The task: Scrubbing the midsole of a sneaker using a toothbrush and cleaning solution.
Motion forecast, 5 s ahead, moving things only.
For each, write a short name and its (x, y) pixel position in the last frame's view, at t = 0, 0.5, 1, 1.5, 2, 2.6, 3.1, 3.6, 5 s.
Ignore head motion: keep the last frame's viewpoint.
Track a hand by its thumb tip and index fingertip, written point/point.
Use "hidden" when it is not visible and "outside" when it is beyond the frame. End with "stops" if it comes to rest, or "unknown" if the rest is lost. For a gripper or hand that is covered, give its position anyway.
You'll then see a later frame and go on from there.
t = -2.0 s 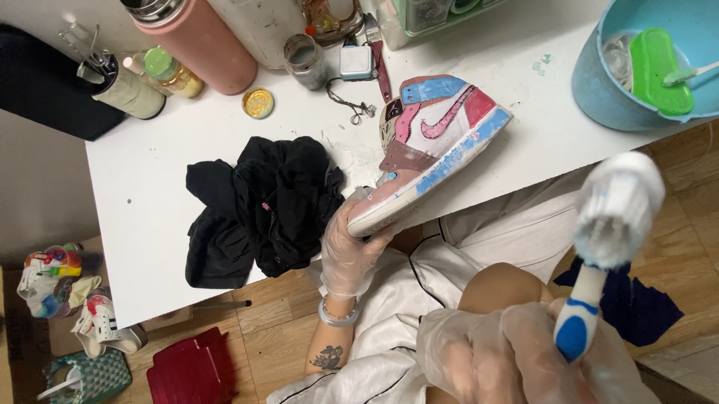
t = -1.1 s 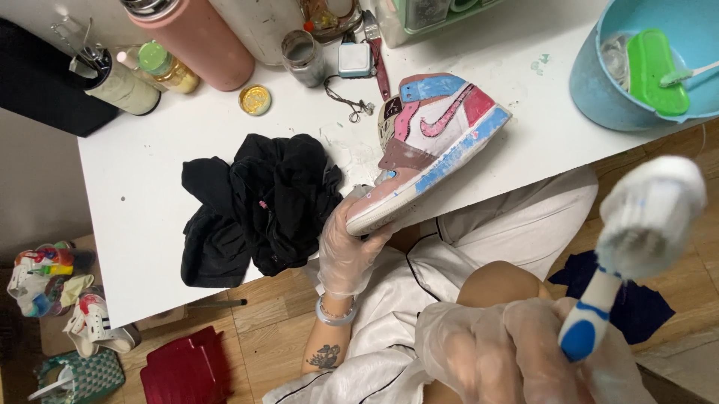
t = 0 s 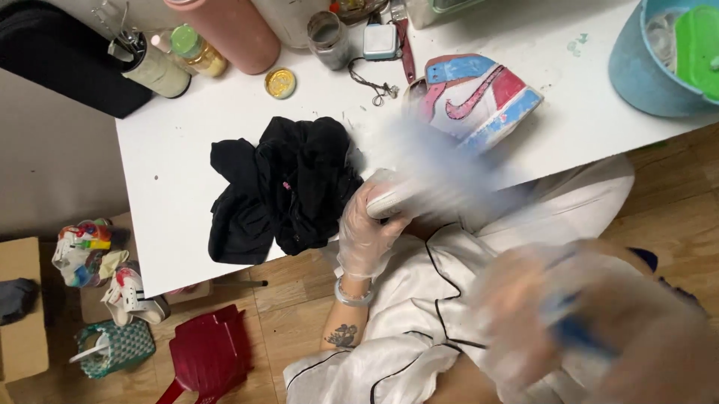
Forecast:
blue and white toothbrush: (522, 264) (532, 218) (524, 205) (544, 177) (530, 193) (533, 190) (527, 194) (534, 190) (533, 190)
pink, white and blue sneaker: (463, 129) (452, 148) stops
left hand: (408, 227)/(376, 198) (422, 225)/(382, 194) (421, 225)/(379, 194) stops
right hand: (514, 296)/(509, 310) (547, 230)/(535, 199) (536, 200)/(530, 203) (550, 188)/(546, 187) (540, 199)/(538, 196) (538, 198)/(537, 191) (537, 199)/(536, 192) (545, 197)/(542, 191) (543, 198)/(539, 189)

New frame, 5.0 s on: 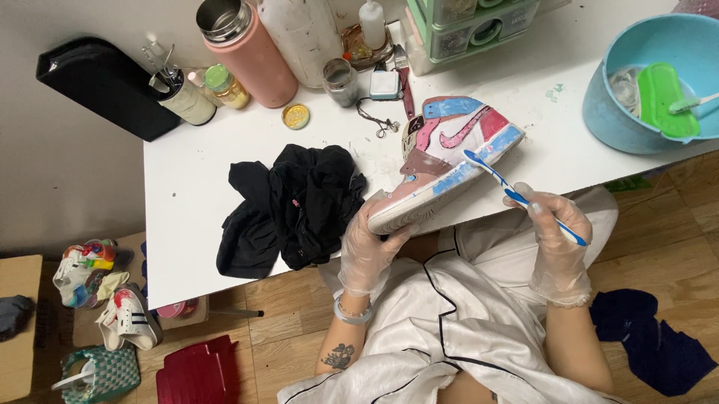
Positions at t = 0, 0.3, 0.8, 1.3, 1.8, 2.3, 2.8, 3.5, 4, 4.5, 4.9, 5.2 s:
blue and white toothbrush: (524, 200) (525, 201) (525, 201) (525, 198) (528, 167) stops
right hand: (532, 206)/(529, 199) (533, 208)/(530, 199) (532, 207)/(530, 197) (531, 204)/(531, 195) (545, 169)/(537, 169) stops

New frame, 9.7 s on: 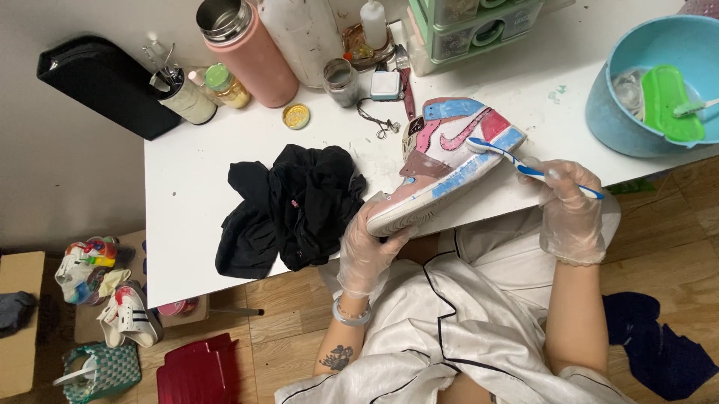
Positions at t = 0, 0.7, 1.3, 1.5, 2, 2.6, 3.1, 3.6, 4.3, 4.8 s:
blue and white toothbrush: (534, 171) (534, 171) (534, 171) (533, 172) (534, 172) (535, 172) (534, 173) (534, 171) (539, 190) (526, 200)
right hand: (552, 176)/(545, 170) (553, 177)/(547, 169) (553, 176)/(548, 171) (553, 178)/(548, 170) (553, 178)/(547, 169) (553, 178)/(549, 170) (552, 177)/(548, 170) (553, 177)/(548, 170) (544, 209)/(543, 200) (533, 210)/(534, 203)

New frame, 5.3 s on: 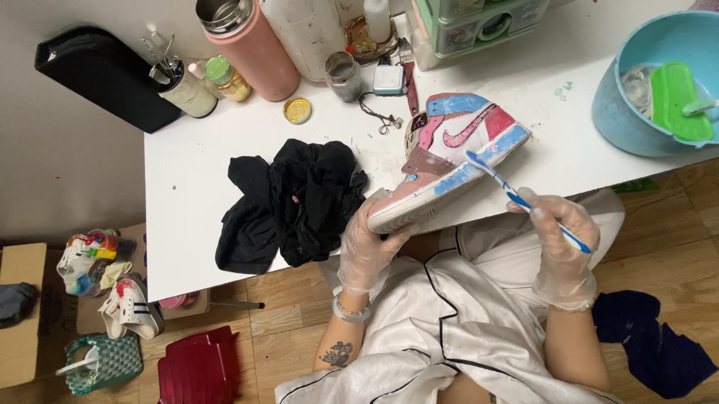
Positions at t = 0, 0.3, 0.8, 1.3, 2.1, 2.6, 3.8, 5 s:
blue and white toothbrush: (527, 204) (527, 205) (531, 202) (531, 199) (533, 202) (543, 198) (536, 202) (546, 200)
right hand: (535, 212)/(537, 202) (535, 214)/(537, 203) (536, 213)/(537, 204) (536, 212)/(538, 202) (540, 214)/(543, 203) (548, 214)/(547, 203) (544, 216)/(546, 205) (552, 214)/(552, 202)

